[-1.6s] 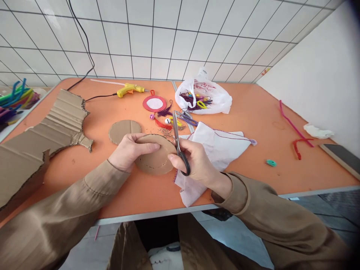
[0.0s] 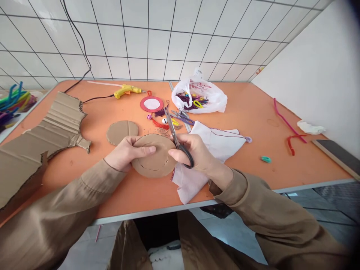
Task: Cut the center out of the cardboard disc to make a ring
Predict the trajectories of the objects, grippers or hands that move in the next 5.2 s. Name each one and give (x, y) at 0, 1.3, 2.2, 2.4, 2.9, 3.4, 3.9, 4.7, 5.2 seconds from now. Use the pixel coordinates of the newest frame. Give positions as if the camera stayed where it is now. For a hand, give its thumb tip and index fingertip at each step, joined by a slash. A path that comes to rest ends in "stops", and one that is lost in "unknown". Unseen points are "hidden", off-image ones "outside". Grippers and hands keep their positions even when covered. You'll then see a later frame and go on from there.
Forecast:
cardboard disc with scored inner circle: (154, 155) (144, 139) (144, 143) (144, 144) (140, 140) stops
black-handled scissors: (177, 142) (175, 153) stops
left hand: (159, 146)/(156, 145) (144, 133)/(143, 128) (143, 131)/(144, 132) (144, 131)/(143, 133) (138, 129)/(139, 129) (141, 130)/(140, 131) stops
right hand: (168, 152)/(170, 151) (164, 169)/(169, 167) (165, 166)/(182, 167) (165, 167)/(180, 167) (167, 168)/(174, 169) (167, 169)/(174, 169) (166, 169)/(174, 169) (168, 171)/(173, 170) (167, 168)/(176, 169)

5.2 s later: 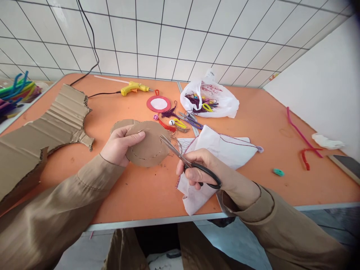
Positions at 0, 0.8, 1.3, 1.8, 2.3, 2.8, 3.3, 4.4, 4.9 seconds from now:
cardboard disc with scored inner circle: (148, 144) (150, 148) (150, 146) (140, 137) (147, 145) (148, 147) (148, 148) (146, 149) (147, 151)
left hand: (150, 131)/(147, 132) (152, 134)/(151, 135) (150, 134)/(149, 135) (138, 125)/(137, 125) (148, 131)/(148, 132) (151, 134)/(149, 136) (151, 135)/(149, 136) (152, 136)/(151, 138) (153, 138)/(151, 139)
right hand: (177, 177)/(185, 176) (173, 181)/(181, 177) (171, 175)/(183, 177) (173, 187)/(180, 181) (179, 180)/(181, 179) (177, 182)/(180, 180) (172, 181)/(184, 179) (182, 182)/(183, 182) (180, 181)/(183, 182)

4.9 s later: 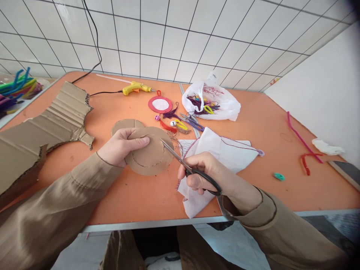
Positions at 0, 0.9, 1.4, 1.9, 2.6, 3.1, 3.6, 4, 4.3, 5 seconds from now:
right hand: (182, 183)/(184, 184) (174, 187)/(186, 184) (200, 193)/(183, 185) (183, 189)/(182, 186) (180, 186)/(182, 185) (179, 183)/(185, 182) (181, 183)/(185, 184) (176, 190)/(186, 186) stops

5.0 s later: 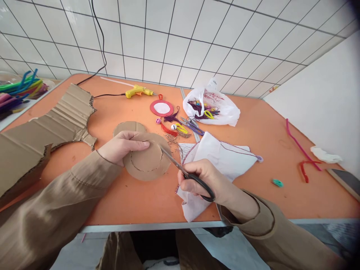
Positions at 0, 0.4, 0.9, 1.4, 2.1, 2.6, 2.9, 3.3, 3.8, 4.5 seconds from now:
cardboard disc with scored inner circle: (147, 156) (143, 154) (148, 159) (149, 158) (143, 161) (129, 149) (141, 150) (166, 165) (176, 137) (171, 140)
black-handled scissors: (183, 170) (186, 172) (184, 172) (183, 172) (180, 177) (182, 185) (198, 145) (192, 144) (198, 140) (206, 135)
left hand: (153, 143)/(151, 144) (151, 142)/(150, 142) (157, 148)/(155, 148) (157, 147)/(154, 148) (154, 151)/(153, 151) (140, 144)/(143, 139) (151, 142)/(151, 141) (177, 152)/(175, 149) (173, 148)/(171, 144) (174, 151)/(172, 144)
right hand: (174, 190)/(185, 187) (200, 195)/(182, 190) (186, 192)/(182, 190) (178, 190)/(180, 190) (174, 203)/(180, 193) (205, 209)/(180, 207) (181, 162)/(179, 154) (176, 154)/(184, 153) unknown

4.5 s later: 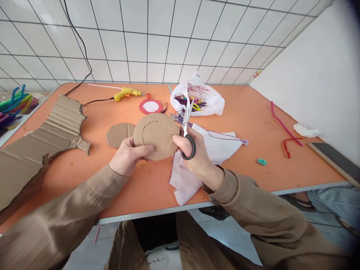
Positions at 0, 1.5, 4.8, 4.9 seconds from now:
cardboard disc with scored inner circle: (156, 137) (134, 130) (156, 151) (156, 153)
black-handled scissors: (186, 128) (167, 154) hidden (181, 136)
left hand: (159, 146)/(158, 140) (134, 128)/(132, 119) (155, 145)/(155, 141) (157, 149)/(158, 144)
right hand: (170, 136)/(175, 141) (166, 157)/(163, 169) unknown

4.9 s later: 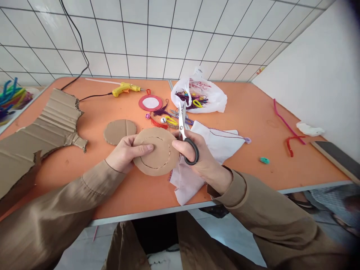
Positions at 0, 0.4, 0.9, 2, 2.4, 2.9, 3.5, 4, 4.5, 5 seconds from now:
cardboard disc with scored inner circle: (156, 151) (154, 146) (141, 136) (153, 157) (155, 147) (159, 156) (156, 162) (155, 162) (154, 164) (152, 154)
black-handled scissors: (183, 133) (185, 131) (177, 149) (180, 141) (181, 138) (178, 141) (175, 147) (174, 147) (173, 149) (178, 140)
left hand: (157, 147)/(158, 142) (156, 144)/(157, 139) (142, 133)/(141, 129) (159, 152)/(157, 146) (155, 147)/(155, 140) (162, 154)/(162, 148) (163, 153)/(162, 149) (163, 153)/(160, 151) (163, 155)/(161, 151) (156, 147)/(157, 141)
right hand: (170, 143)/(172, 147) (173, 139)/(172, 142) (168, 165)/(171, 161) unknown

